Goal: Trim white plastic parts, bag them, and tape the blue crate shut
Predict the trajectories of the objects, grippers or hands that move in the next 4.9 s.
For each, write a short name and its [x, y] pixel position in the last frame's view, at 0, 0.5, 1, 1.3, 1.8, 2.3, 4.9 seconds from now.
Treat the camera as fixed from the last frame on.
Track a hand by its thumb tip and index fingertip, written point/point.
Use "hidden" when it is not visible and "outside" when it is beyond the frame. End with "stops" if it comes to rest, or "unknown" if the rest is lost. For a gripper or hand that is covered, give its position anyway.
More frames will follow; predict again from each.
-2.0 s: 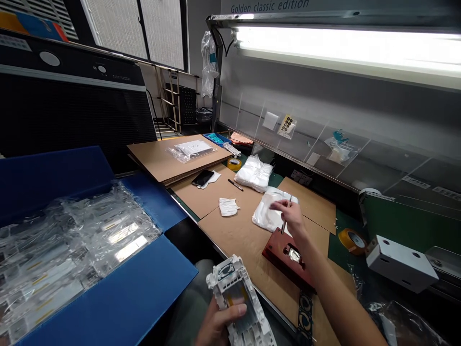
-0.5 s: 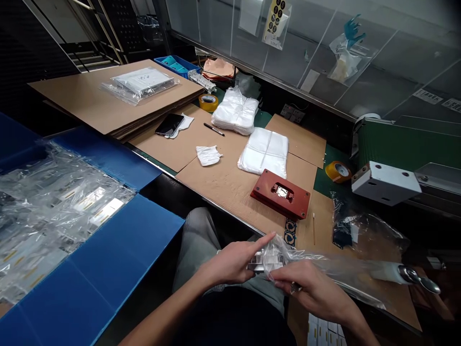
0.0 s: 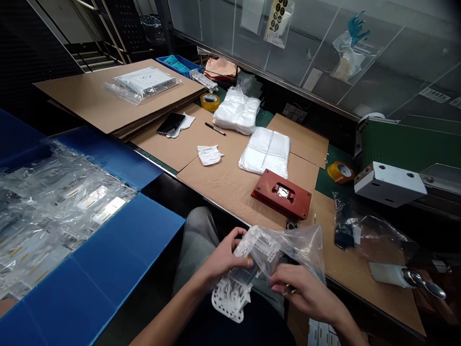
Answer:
white plastic part: [245, 274] [243, 272] [252, 275] [248, 268] [220, 277] [217, 248] hidden
clear plastic bag: [292, 250] [264, 260] [241, 274] [240, 263] [222, 273] [233, 267] hidden
wooden-handled trimming knife: [288, 289] [284, 283] [280, 278] [272, 274] [252, 280] [295, 276] outside
left hand: [257, 264]/[249, 239] [238, 254]/[233, 270] [234, 281]/[228, 300] [263, 297]/[256, 321] [221, 247]/[230, 257] [214, 242]/[228, 239] unknown
right hand: [277, 287]/[273, 295] [250, 322]/[253, 311] [264, 270]/[262, 275] [255, 272]/[255, 276] [233, 281]/[232, 280] [275, 271]/[274, 268] outside

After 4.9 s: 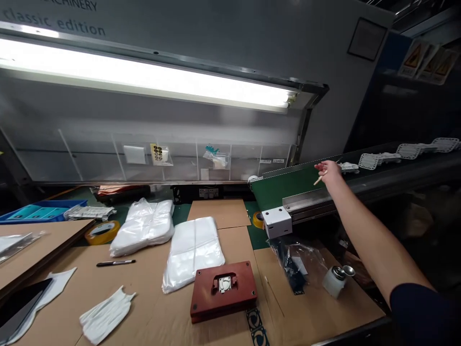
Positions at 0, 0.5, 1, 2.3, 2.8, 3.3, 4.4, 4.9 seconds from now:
wooden-handled trimming knife: [319, 179] [327, 181] [268, 271] outside outside outside hidden outside
white plastic part: [346, 168] [335, 165] [214, 236] outside outside hidden outside outside
right hand: [320, 156]/[318, 159] [324, 159]/[323, 162] [251, 256]/[245, 247] outside unknown

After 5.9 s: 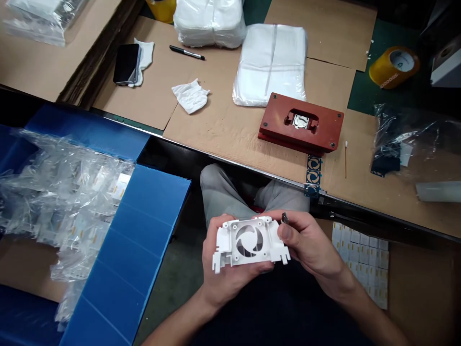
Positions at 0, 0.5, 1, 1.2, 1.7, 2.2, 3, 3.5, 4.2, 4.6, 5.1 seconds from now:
wooden-handled trimming knife: [285, 221] [283, 216] [281, 214] [282, 216] [286, 222] [309, 231] [309, 234] [302, 234] [297, 232] [298, 226] [299, 229]
left hand: [272, 266]/[241, 226] [274, 258]/[240, 226] [273, 255]/[240, 226] [274, 258]/[240, 225] [274, 268]/[239, 227] [279, 262]/[243, 223] [276, 265]/[240, 227] [275, 265]/[242, 228] [275, 263]/[246, 230] [275, 257]/[246, 224] [277, 266]/[247, 228]
right hand: [273, 228]/[255, 217] [273, 221]/[255, 216] [271, 219]/[255, 214] [272, 222]/[254, 217] [274, 228]/[254, 220] [290, 241]/[264, 214] [287, 264]/[254, 225] [280, 263]/[256, 232] [284, 265]/[263, 234] [279, 254]/[257, 228] [286, 270]/[262, 237]

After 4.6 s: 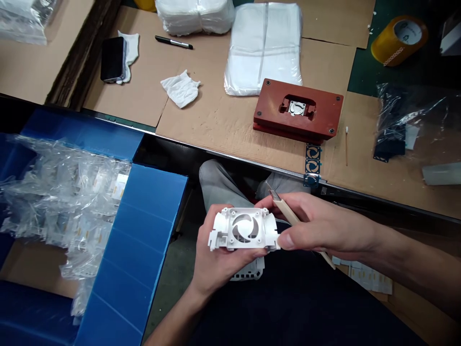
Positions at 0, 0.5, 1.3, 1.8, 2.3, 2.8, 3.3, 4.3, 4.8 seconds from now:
wooden-handled trimming knife: [292, 217] [293, 220] [296, 218] [302, 237] [301, 238] [297, 233] [295, 229] [291, 226] [291, 226]
white plastic part: [245, 230] [246, 235] [243, 226] [255, 240] [259, 243] [256, 237] [256, 233] stops
left hand: [269, 250]/[239, 218] [271, 259]/[240, 221] [266, 251]/[218, 195] [290, 296]/[237, 210] [293, 306]/[240, 217] [295, 301]/[239, 214] [291, 286]/[240, 213] [288, 288]/[234, 212] [292, 285]/[238, 213]
right hand: [271, 247]/[250, 221] [279, 263]/[255, 230] [266, 243]/[252, 217] [280, 281]/[257, 231] [282, 290]/[269, 244] [276, 279]/[268, 246] [277, 273]/[266, 240] [277, 274]/[264, 239] [280, 274]/[260, 236]

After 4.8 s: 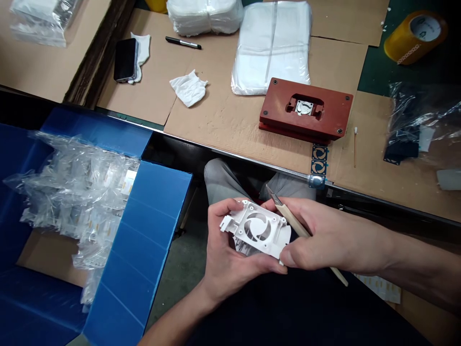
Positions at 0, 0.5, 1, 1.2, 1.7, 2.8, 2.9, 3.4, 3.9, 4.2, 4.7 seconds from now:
wooden-handled trimming knife: [295, 225] [294, 222] [294, 224] [293, 218] [309, 186] [313, 195] [315, 201] [320, 221] [320, 218] [319, 214] [312, 194]
white plastic part: [256, 231] [255, 229] [256, 229] [245, 221] [243, 203] [255, 215] [258, 219] [258, 222] [260, 219] [261, 217] [254, 191]
left hand: [295, 285]/[242, 210] [292, 278]/[239, 209] [288, 266]/[240, 209] [279, 257]/[229, 199] [277, 220]/[209, 171] [269, 239]/[252, 167] [263, 248]/[257, 172] [259, 262]/[261, 181] [264, 261]/[264, 180] [264, 252]/[264, 178] [280, 209]/[238, 168]
right hand: [283, 272]/[263, 234] [277, 269]/[268, 237] [276, 269]/[265, 237] [270, 246]/[250, 216] [296, 218]/[255, 181] [275, 221]/[275, 193] [271, 230]/[275, 199] [266, 257]/[276, 211] [274, 254]/[281, 209] [273, 247]/[280, 205] [276, 211]/[269, 169]

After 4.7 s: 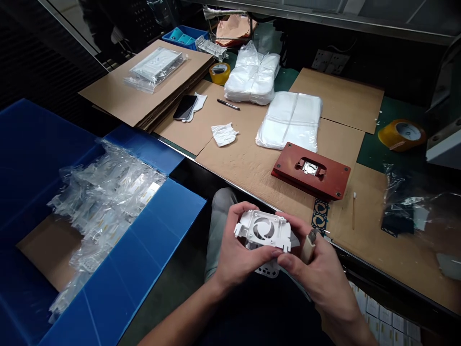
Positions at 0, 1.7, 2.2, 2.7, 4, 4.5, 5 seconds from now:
wooden-handled trimming knife: [308, 247] hidden hidden hidden [328, 260] [330, 262] [332, 262]
white plastic part: [264, 233] hidden hidden [267, 241] [274, 247] stops

